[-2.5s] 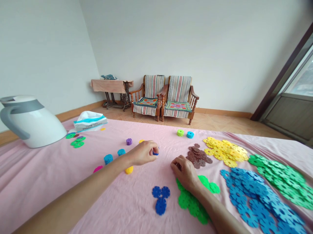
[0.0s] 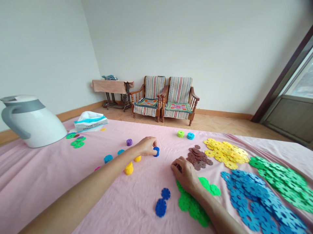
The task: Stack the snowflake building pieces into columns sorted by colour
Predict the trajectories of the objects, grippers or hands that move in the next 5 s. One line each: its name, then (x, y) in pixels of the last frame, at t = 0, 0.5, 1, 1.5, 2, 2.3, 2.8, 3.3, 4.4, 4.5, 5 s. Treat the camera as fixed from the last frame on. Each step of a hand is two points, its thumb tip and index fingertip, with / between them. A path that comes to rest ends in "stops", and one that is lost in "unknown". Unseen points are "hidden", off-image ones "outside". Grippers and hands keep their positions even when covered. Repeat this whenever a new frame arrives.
dark blue snowflake piece: (166, 194) (166, 194) (166, 194) (166, 194) (166, 194) (166, 193) (155, 147) (157, 148) stops
left hand: (156, 152)/(156, 149) (155, 151)/(157, 148) (162, 201)/(170, 195) (161, 200)/(167, 196) (163, 203)/(170, 193) (164, 199)/(167, 193) (154, 150)/(155, 147) (155, 151)/(157, 147) (154, 174)/(159, 173) (156, 198)/(162, 192) (158, 219)/(164, 211)

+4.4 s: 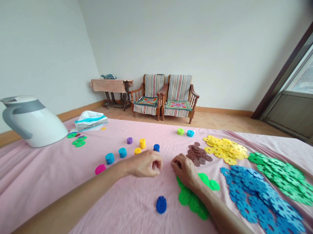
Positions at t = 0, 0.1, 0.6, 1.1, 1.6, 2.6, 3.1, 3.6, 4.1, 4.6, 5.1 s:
dark blue snowflake piece: (161, 203) (161, 203) (162, 202) (156, 144) (157, 145) (156, 146) (156, 146) hidden hidden hidden hidden
dark blue snowflake piece: (161, 207) (161, 207) (161, 207) (161, 207) (161, 207) (161, 207) (163, 202) (155, 147) stops
left hand: (155, 171)/(159, 170) (156, 194)/(162, 188) (158, 213)/(164, 205) (155, 149)/(157, 145) (155, 148)/(156, 145) (159, 204)/(165, 191) (160, 212)/(166, 203) (156, 151)/(156, 147) (156, 147)/(157, 144) stops

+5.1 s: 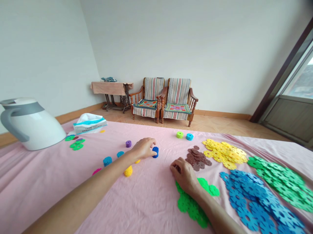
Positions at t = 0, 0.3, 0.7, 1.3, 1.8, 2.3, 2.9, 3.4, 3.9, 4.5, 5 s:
left hand: (155, 153)/(156, 146) (154, 153)/(156, 148) (152, 150)/(154, 145) (153, 150)/(162, 146) (166, 230)/outside (161, 224)/(160, 233) (160, 222)/(157, 232) (158, 220)/(157, 232) (157, 221)/(157, 231) (154, 208)/(155, 220) (155, 203)/(154, 219)
right hand: (174, 167)/(172, 171) (174, 167)/(171, 171) (174, 168)/(172, 172) (174, 168)/(172, 172) (173, 164)/(174, 173) (172, 166)/(172, 174) (185, 171)/(183, 175) (190, 176)/(188, 171) (186, 183)/(181, 185) (185, 183)/(182, 177) (184, 183)/(181, 183)

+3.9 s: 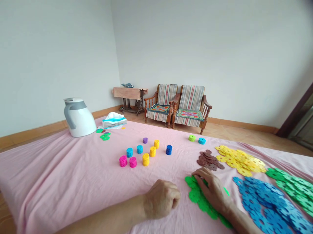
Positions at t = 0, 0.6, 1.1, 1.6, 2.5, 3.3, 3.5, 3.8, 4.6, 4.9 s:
pile of small green snowflake pieces: (203, 197) (203, 197) (203, 195) (198, 190) (196, 189) (199, 189) (199, 190) (203, 192) (194, 189) (193, 190)
left hand: (171, 202)/(171, 209) (168, 191)/(169, 200) (169, 188)/(168, 199) (169, 188)/(168, 200) (169, 187)/(169, 200) (180, 192)/(186, 184) (180, 191)/(183, 181) (178, 183)/(177, 182) (173, 181)/(176, 180) (178, 196)/(184, 174)
right hand: (197, 176)/(193, 178) (197, 177)/(194, 172) (195, 176)/(193, 177) (187, 180)/(190, 185) (190, 177)/(190, 184) (181, 181)/(183, 197) (182, 184)/(181, 186) (181, 190)/(174, 177) (187, 186)/(185, 180) (189, 184)/(184, 174)

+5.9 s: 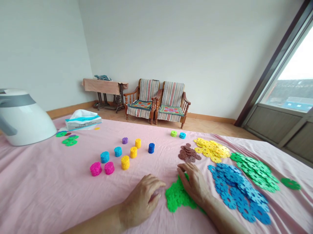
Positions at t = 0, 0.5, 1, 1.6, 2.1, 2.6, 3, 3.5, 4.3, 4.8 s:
brown snowflake piece: hidden hidden hidden (184, 146) (174, 144) (165, 146) (164, 147) (164, 147) (164, 147) hidden
brown snowflake piece: hidden hidden hidden hidden hidden hidden (187, 144) (182, 144) (174, 145) (164, 147)
left hand: (156, 196)/(169, 189) (156, 196)/(170, 190) (156, 197)/(170, 192) (154, 199)/(168, 192) (145, 188)/(154, 187) (144, 179)/(148, 180) (144, 179)/(149, 181) stops
right hand: (180, 170)/(177, 170) (180, 170)/(178, 170) (185, 164)/(182, 162) (186, 148)/(186, 145) (174, 147)/(173, 145) (164, 150)/(164, 148) (189, 139)/(186, 138) unknown

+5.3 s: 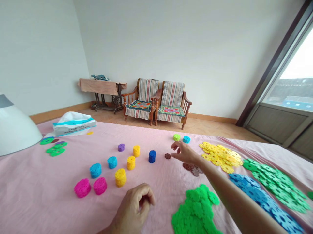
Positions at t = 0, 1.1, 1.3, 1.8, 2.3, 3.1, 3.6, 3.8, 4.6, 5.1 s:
brown snowflake piece: hidden (183, 161) (174, 154) (167, 154) (167, 155) (167, 155) (167, 155) (167, 155) hidden hidden
brown snowflake piece: hidden hidden hidden hidden hidden (189, 154) (189, 153) (179, 150) (168, 154) (167, 154)
right hand: (175, 155)/(173, 150) (185, 165)/(184, 162) (175, 158)/(175, 155) (169, 158)/(169, 154) (172, 153)/(172, 150) (190, 156)/(191, 155) (189, 156)/(191, 155) (180, 154)/(180, 151) (169, 158)/(169, 153) (168, 159)/(163, 156)

